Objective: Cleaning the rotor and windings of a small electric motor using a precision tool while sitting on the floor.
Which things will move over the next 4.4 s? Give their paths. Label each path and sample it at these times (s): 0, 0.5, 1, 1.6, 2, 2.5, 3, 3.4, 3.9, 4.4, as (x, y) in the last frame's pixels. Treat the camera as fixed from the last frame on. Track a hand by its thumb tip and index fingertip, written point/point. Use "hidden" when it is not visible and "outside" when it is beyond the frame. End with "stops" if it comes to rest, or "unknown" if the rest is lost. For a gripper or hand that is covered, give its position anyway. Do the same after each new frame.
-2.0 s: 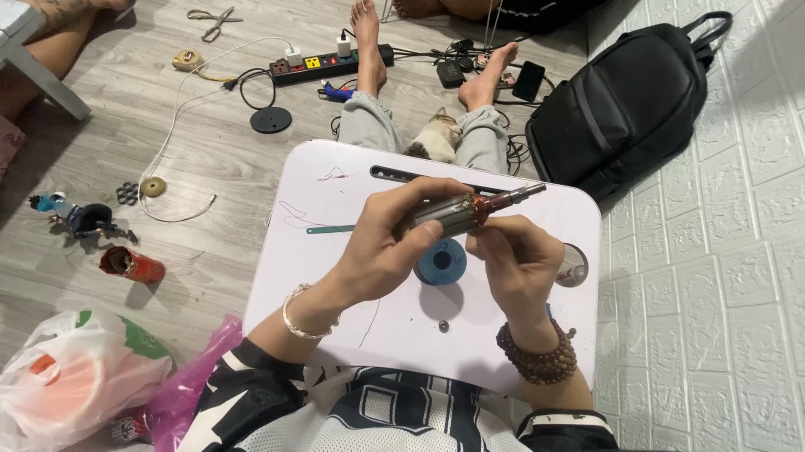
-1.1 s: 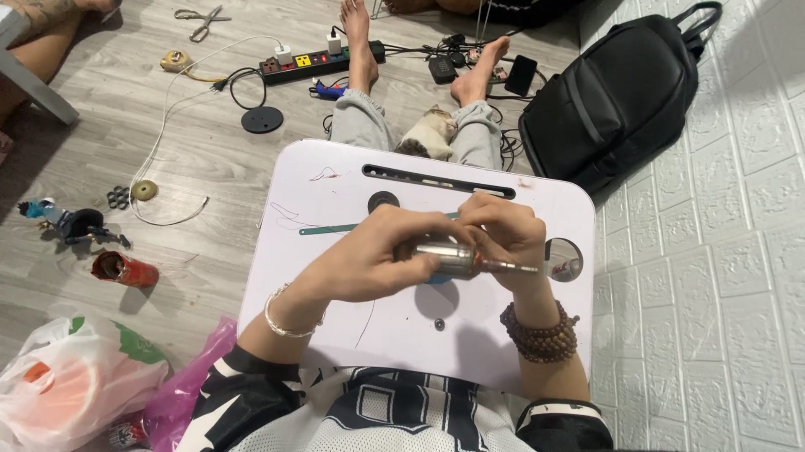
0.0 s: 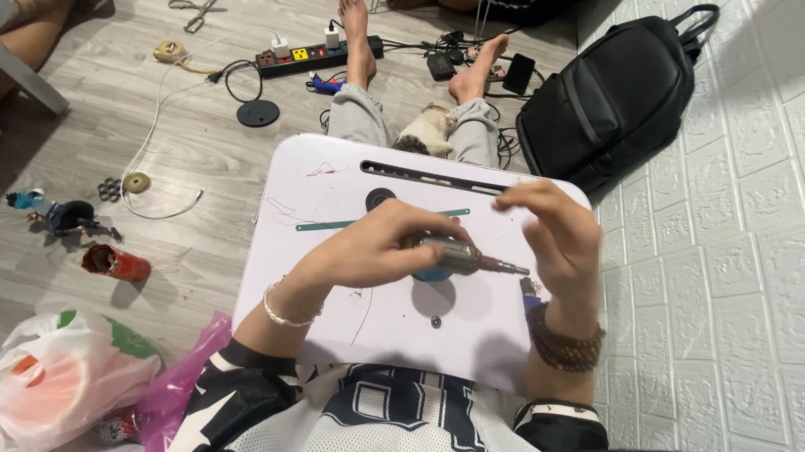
small electric motor rotor with copper windings: (448, 254) (438, 261) (435, 264) (438, 257) (440, 255) (441, 253) (441, 247) (442, 249) (446, 234) (499, 211)
left hand: (438, 254)/(468, 243) (425, 249)/(460, 240) (424, 272)/(453, 251) (453, 280)/(458, 244) (459, 283)/(462, 245) (460, 277)/(461, 244) (461, 272)/(459, 238) (459, 276)/(458, 238) (464, 257)/(457, 190) (476, 254)/(470, 186)
right hand: (523, 221)/(501, 200) (457, 261)/(450, 243) (448, 274)/(458, 248) (454, 273)/(460, 243) (455, 271)/(463, 242) (452, 267)/(463, 239) (453, 265)/(460, 234) (454, 266)/(461, 234) (456, 255)/(467, 219) (510, 236)/(514, 199)

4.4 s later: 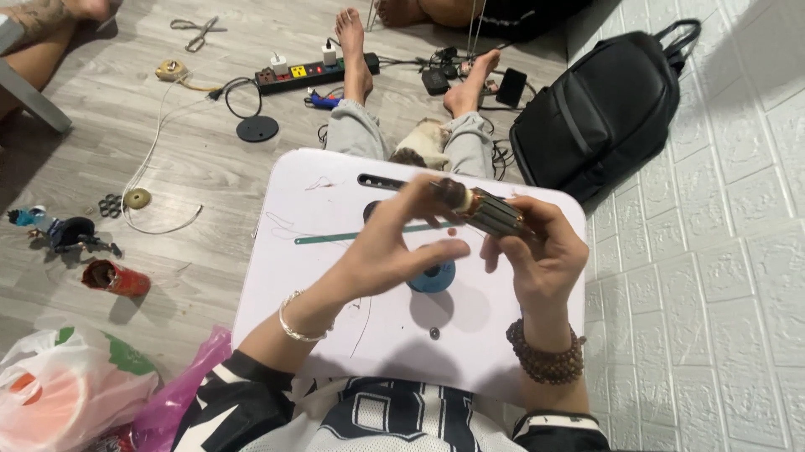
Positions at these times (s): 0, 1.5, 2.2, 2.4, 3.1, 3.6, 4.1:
small electric motor rotor with copper windings: (492, 215) (460, 258) (446, 257) (451, 246) (450, 251) (473, 222) (472, 191)
left hand: (470, 256)/(463, 190) (451, 236)/(456, 229) (447, 238)/(451, 233) (448, 233)/(448, 229) (441, 231)/(446, 224) (455, 245)/(468, 225) (459, 237)/(462, 230)
right hand: (503, 239)/(506, 203) (480, 275)/(476, 241) (448, 273)/(448, 237) (449, 257)/(452, 223) (462, 264)/(461, 238) (470, 234)/(480, 207) (489, 206)/(492, 188)

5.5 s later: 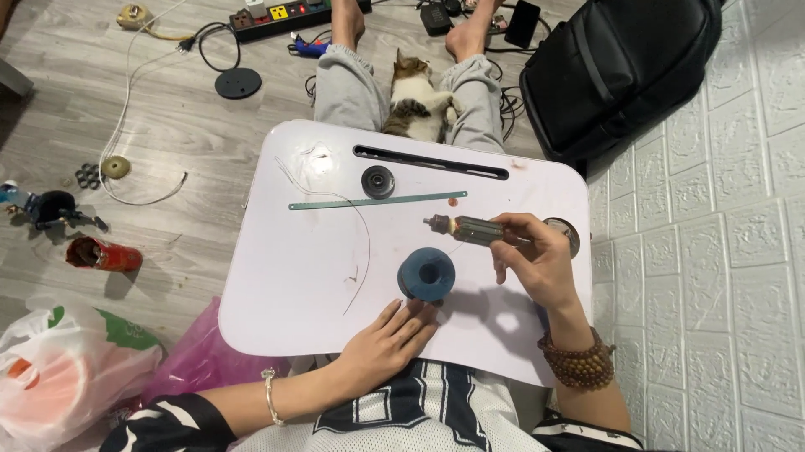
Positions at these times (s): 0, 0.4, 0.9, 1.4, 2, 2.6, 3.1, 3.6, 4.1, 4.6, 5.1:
small electric motor rotor with copper windings: (478, 231) (481, 231) (465, 231) (464, 302) (470, 274) (461, 234) (470, 301) (500, 290) (555, 233) (517, 228) (521, 228)
left hand: (412, 349)/(430, 322) (418, 303)/(416, 293) (465, 271)/(467, 283) (450, 272)/(452, 283) (450, 275)/(457, 278) (448, 271)/(452, 270) (444, 275)/(448, 282) (447, 284)/(458, 268) (443, 308)/(453, 283) (474, 240)/(481, 238) (483, 267)/(486, 274)
right hand: (494, 248)/(494, 220) (494, 244)/(496, 222) (473, 248)/(482, 220) (482, 299)/(467, 275) (485, 286)/(483, 262) (473, 247)/(477, 229) (489, 303)/(477, 277) (520, 292)/(510, 270) (584, 246)/(565, 229) (529, 249)/(538, 221) (533, 245)/(534, 224)

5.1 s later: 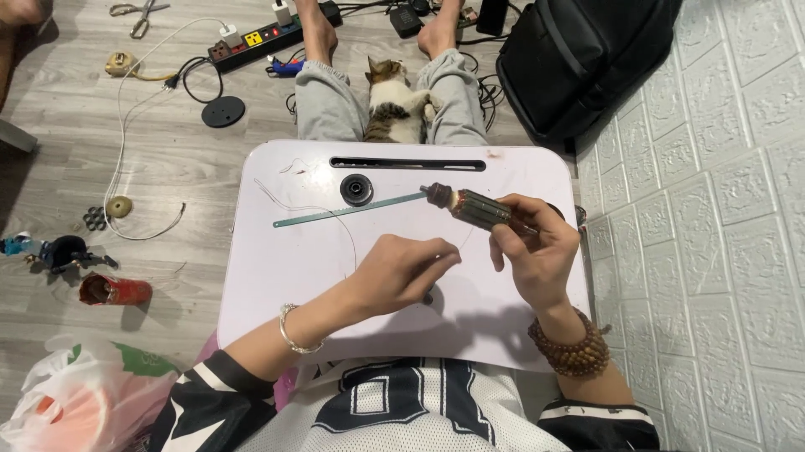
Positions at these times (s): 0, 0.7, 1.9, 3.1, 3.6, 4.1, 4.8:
small electric motor rotor with copper windings: (484, 210) (474, 279) (478, 247) (473, 248) (466, 252) (468, 249) (465, 240)
left hand: (450, 253)/(456, 259) (455, 249)/(455, 259) (441, 245)/(446, 243) (455, 266)/(459, 229) (458, 270)/(459, 239) (475, 260)/(478, 238) (471, 254)/(482, 250)
right hand: (498, 225)/(498, 204) (488, 284)/(485, 266) (487, 260)/(495, 233) (481, 260)/(486, 235) (474, 264)/(476, 241) (472, 255)/(473, 239) (478, 250)/(478, 236)

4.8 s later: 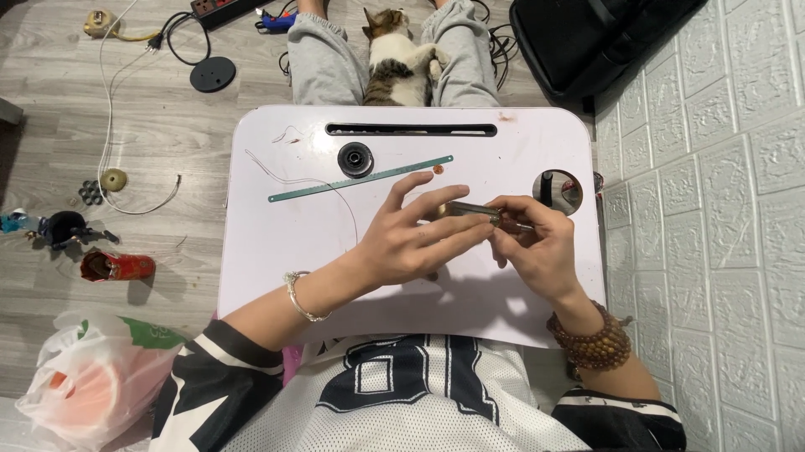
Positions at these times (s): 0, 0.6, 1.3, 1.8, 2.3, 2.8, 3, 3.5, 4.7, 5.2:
small electric motor rotor with copper windings: (473, 215) (476, 222) (490, 220) (493, 222) (475, 218) (472, 233) (469, 239) (468, 221) stops
left hand: (479, 230)/(491, 226) (471, 222)/(479, 201) (482, 211)/(495, 201) (484, 214)/(504, 194) (473, 233)/(496, 183) (474, 243)/(486, 212) (469, 248)/(486, 220) (465, 231)/(482, 201) (470, 233)/(483, 205) (472, 232)/(484, 205)
right hand: (487, 226)/(488, 210) (486, 233)/(489, 213) (486, 230)/(486, 212) (489, 229)/(489, 215) (485, 231)/(490, 211) (481, 245)/(480, 220) (477, 250)/(475, 228) (473, 233)/(471, 211) (475, 235)/(474, 214) (479, 231)/(475, 213)

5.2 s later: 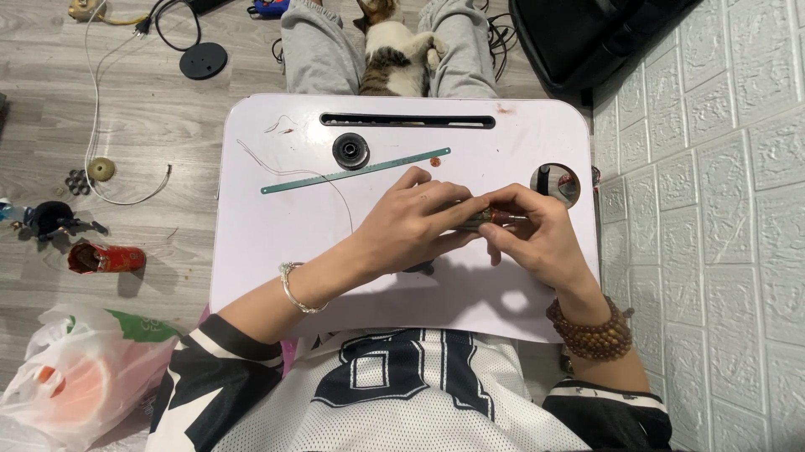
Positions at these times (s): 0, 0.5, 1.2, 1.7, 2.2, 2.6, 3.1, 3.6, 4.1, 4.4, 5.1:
small electric motor rotor with copper windings: (470, 220) (471, 222) (498, 197) (495, 206) (449, 232) (476, 166) (492, 193) (501, 201) (501, 151) (480, 142) (418, 158)
blue spool: (415, 263) (415, 263) (415, 263) (415, 263) (415, 263) (415, 263) (419, 249) (410, 239) (371, 253) stops
left hand: (475, 228)/(489, 200) (473, 229)/(489, 203) (436, 194)/(448, 192) (442, 199)/(445, 204) (449, 198)/(452, 204) (457, 204)/(461, 205) (432, 286)/(457, 210) (410, 268)/(437, 216) (444, 233)/(468, 219) (475, 224)/(489, 235) (451, 264)/(481, 275)
right hand: (483, 227)/(479, 208) (477, 229)/(478, 209) (519, 205)/(511, 186) (521, 217)/(506, 197) (466, 246)/(471, 224) (488, 182)/(499, 166) (515, 204)/(507, 183) (525, 217)/(516, 190) (528, 175)/(526, 141) (508, 167)/(512, 126) (441, 177)/(450, 133)

